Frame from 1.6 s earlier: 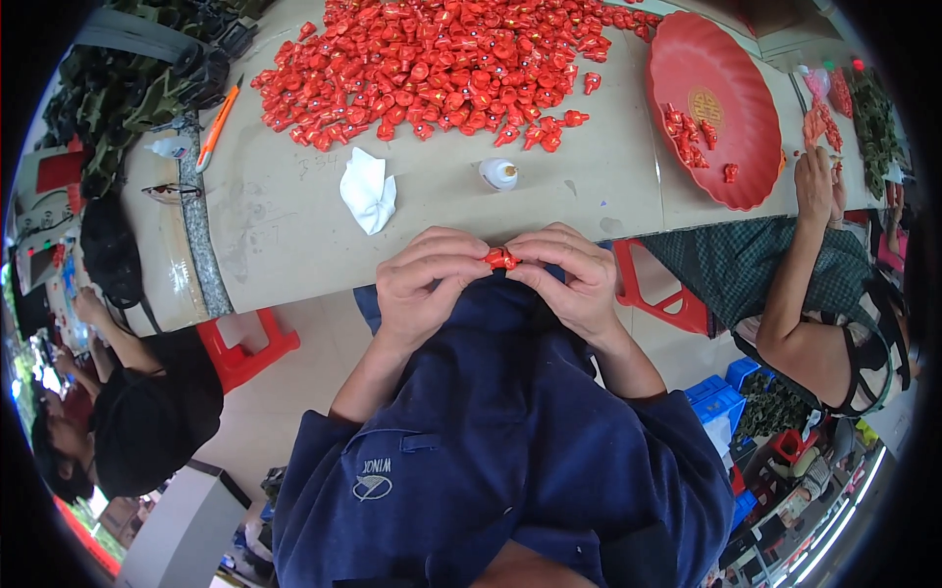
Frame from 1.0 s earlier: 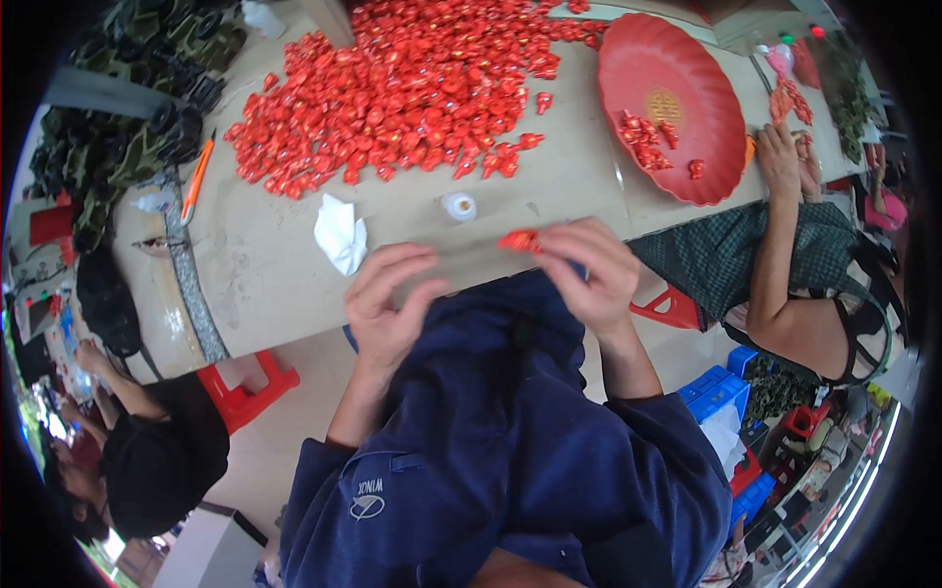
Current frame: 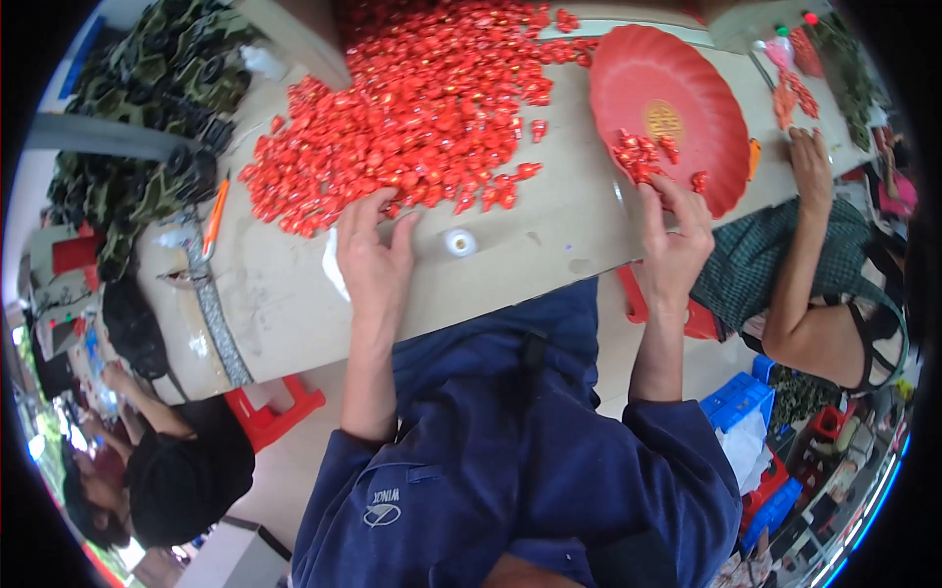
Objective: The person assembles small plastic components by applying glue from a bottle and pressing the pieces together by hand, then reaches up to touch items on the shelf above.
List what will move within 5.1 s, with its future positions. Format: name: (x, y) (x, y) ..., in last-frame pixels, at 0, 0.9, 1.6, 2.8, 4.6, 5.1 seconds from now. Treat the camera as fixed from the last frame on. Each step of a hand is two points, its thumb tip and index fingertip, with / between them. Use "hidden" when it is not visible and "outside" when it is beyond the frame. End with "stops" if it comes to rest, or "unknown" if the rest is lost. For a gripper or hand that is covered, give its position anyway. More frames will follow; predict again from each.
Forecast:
small glue bottle with yellow nozzle: (461, 243) (478, 257) (531, 292) (519, 305) (511, 309) (512, 312)
left hand: (406, 218)/(388, 194) (428, 294)/(431, 275) (421, 296)/(434, 274) (419, 295)/(428, 277) stops
right hand: (647, 191)/(656, 182) (470, 267)/(474, 233) (512, 310)/(519, 269) (499, 320)/(508, 279) (497, 326)/(503, 281) (498, 329)/(504, 285)

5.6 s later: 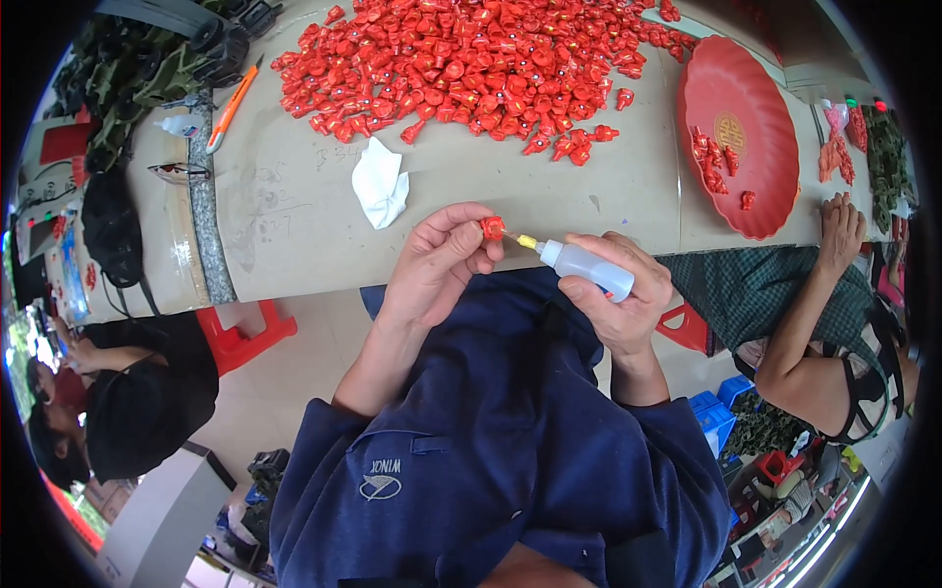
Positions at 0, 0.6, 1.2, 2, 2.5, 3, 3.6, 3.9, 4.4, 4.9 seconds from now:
small glue bottle with yellow nozzle: (585, 272) (585, 273) (581, 217) (502, 151) stops
small red plastic part: (488, 225) (486, 224) (475, 237) (464, 238) (469, 236) (507, 244) (522, 251) (522, 251) (523, 258) (519, 268)
small red plastic part: hidden hidden hidden hidden hidden (588, 215) (541, 246) (536, 250) (537, 256) (533, 269)

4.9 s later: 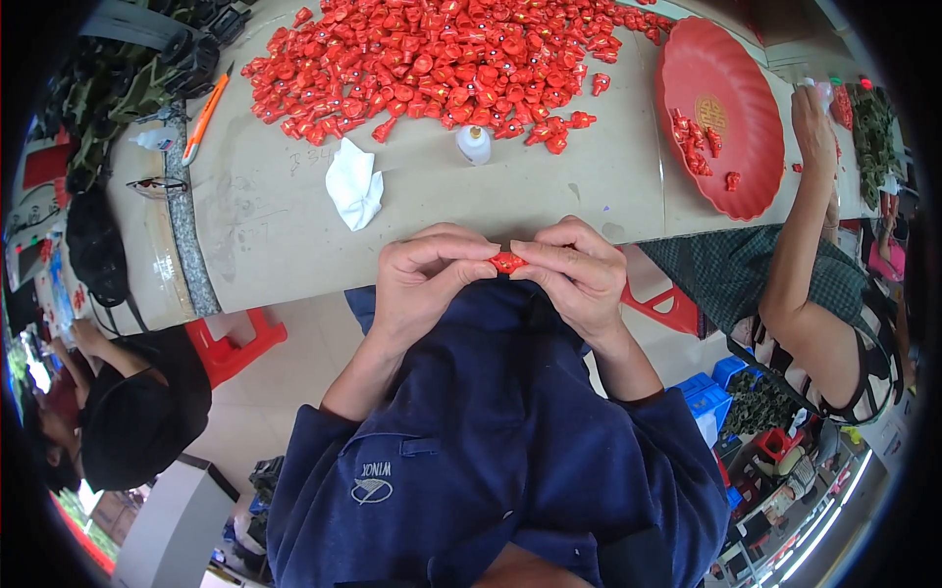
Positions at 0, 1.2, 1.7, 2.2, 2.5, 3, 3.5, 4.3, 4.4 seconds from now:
crumpled white tissue: (353, 184) (353, 184) (353, 184) (353, 184) (353, 184) (353, 184) (343, 187) (384, 219) (380, 218)
small red plastic part: (499, 262) (496, 262) (495, 262) (491, 244) (492, 245) (481, 242) (356, 250) (349, 240) (350, 241)
small red plastic part: (514, 262) hidden (508, 262) (506, 246) (507, 247) (498, 244) (372, 247) (364, 237) (366, 238)
left hand: (486, 264)/(494, 247) (481, 264)/(489, 247) (479, 265)/(486, 249) (480, 260)/(483, 254) (481, 262)/(485, 258) (471, 255)/(471, 243) (347, 264)/(338, 251) (346, 256)/(337, 244) (346, 256)/(337, 245)

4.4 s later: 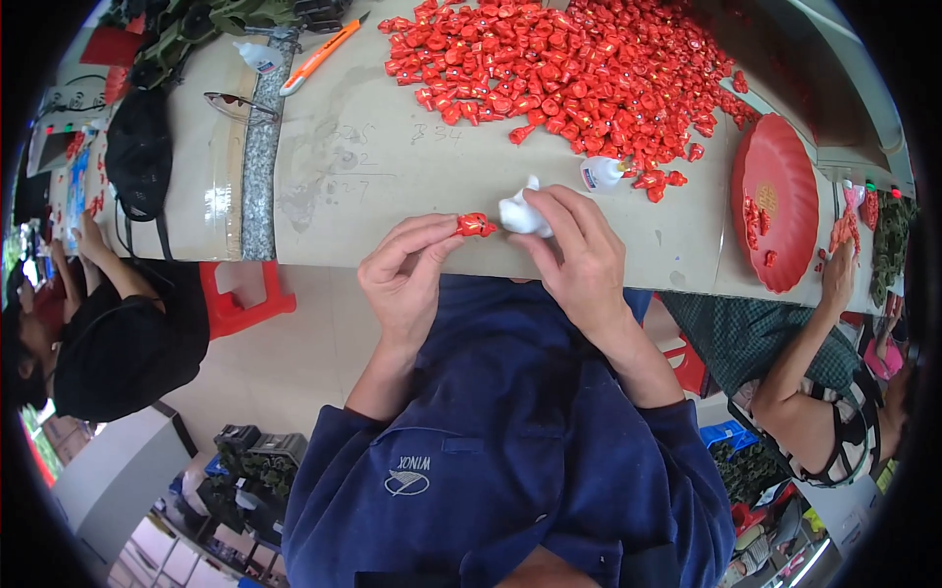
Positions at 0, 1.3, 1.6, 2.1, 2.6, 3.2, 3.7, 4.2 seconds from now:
small glue bottle with yellow nozzle: (602, 173) (602, 173) (633, 205) (623, 250) (656, 274) stops
crumpled white tissue: (523, 212) (475, 152) stops
small red plastic part: (520, 134) (520, 142) (544, 203) (579, 255) (572, 238) stops
left hand: (455, 238)/(454, 224) (515, 155)/(514, 131) (530, 195)/(543, 179) (562, 245)/(563, 244) (549, 230)/(573, 232) (556, 228)/(574, 238) stops
right hand: (533, 236)/(536, 205) (591, 195)/(613, 163) (615, 215)/(630, 185) (595, 263)/(614, 222) (625, 280)/(650, 245) (630, 288)/(641, 255) stops

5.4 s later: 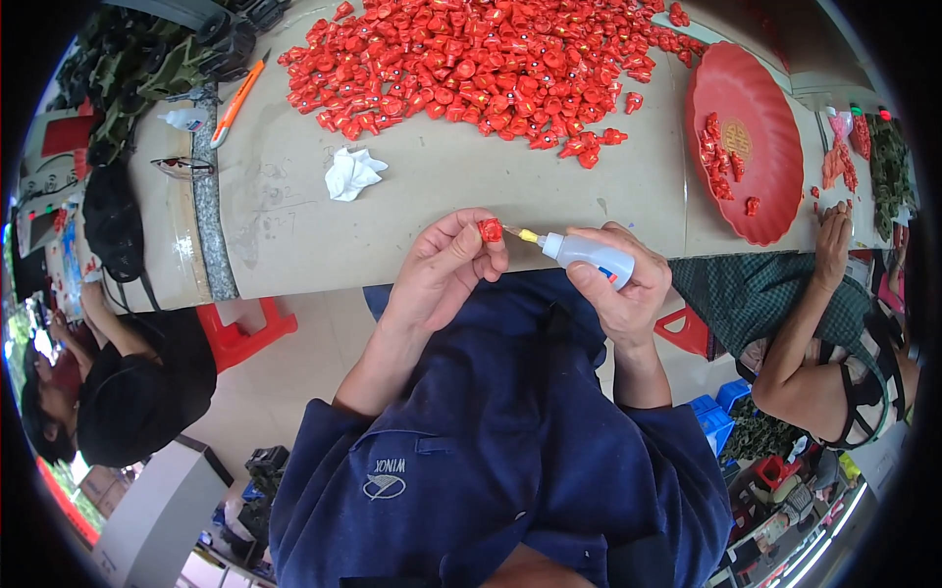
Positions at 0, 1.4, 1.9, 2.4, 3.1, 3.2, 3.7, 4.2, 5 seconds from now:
small glue bottle with yellow nozzle: (589, 256) (589, 269) (594, 266) (595, 254) (596, 237) (574, 214) (483, 154) stops
small red plastic part: (490, 229) (487, 229) (485, 226) (485, 224) (479, 227) (475, 231) (464, 240) (485, 240) (517, 223)
left hand: (468, 224)/(492, 225) (468, 227)/(486, 216) (460, 221)/(487, 216) (461, 220)/(488, 215) (454, 221)/(482, 218) (450, 225)/(475, 223) (439, 235)/(460, 229) (461, 235)/(484, 227) (491, 219)/(513, 216)

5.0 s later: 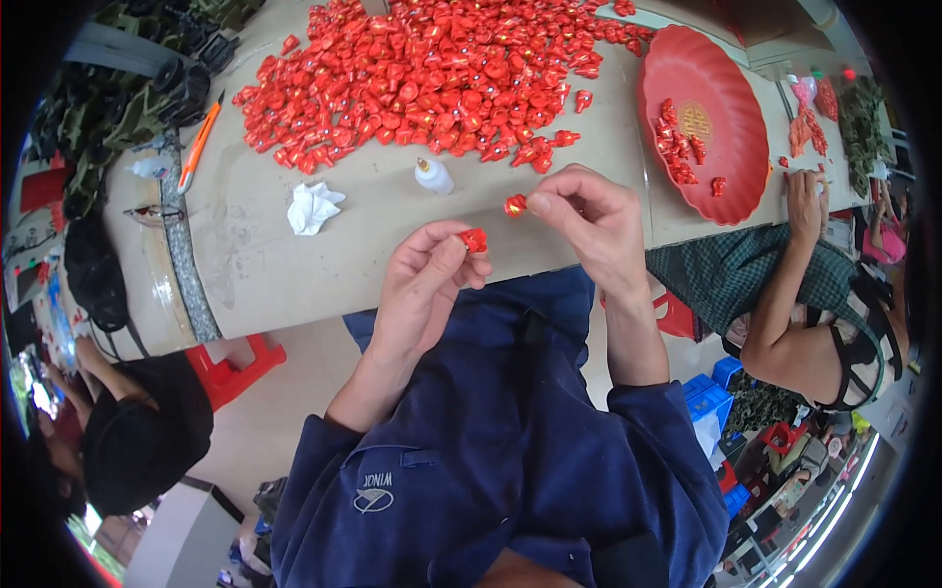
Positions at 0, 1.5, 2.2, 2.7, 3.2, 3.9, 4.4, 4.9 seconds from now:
small red plastic part: (474, 240) (493, 272) (487, 276) (485, 277) (484, 278) (486, 265) (484, 265) (471, 271)
small red plastic part: (517, 204) (512, 273) (505, 277) (504, 278) (503, 278) (502, 267) (500, 266) (488, 272)
left hand: (448, 239)/(470, 232) (483, 277)/(486, 260) (479, 282)/(481, 264) (478, 282)/(478, 265) (478, 283)/(478, 266) (475, 281)/(473, 264) (474, 283)/(471, 267) (463, 290)/(460, 276)
right hand: (534, 195)/(533, 200) (517, 276)/(523, 262) (509, 283)/(519, 266) (507, 281)/(515, 266) (506, 282)/(515, 267) (510, 281)/(515, 258) (508, 279)/(511, 258) (496, 283)/(499, 264)

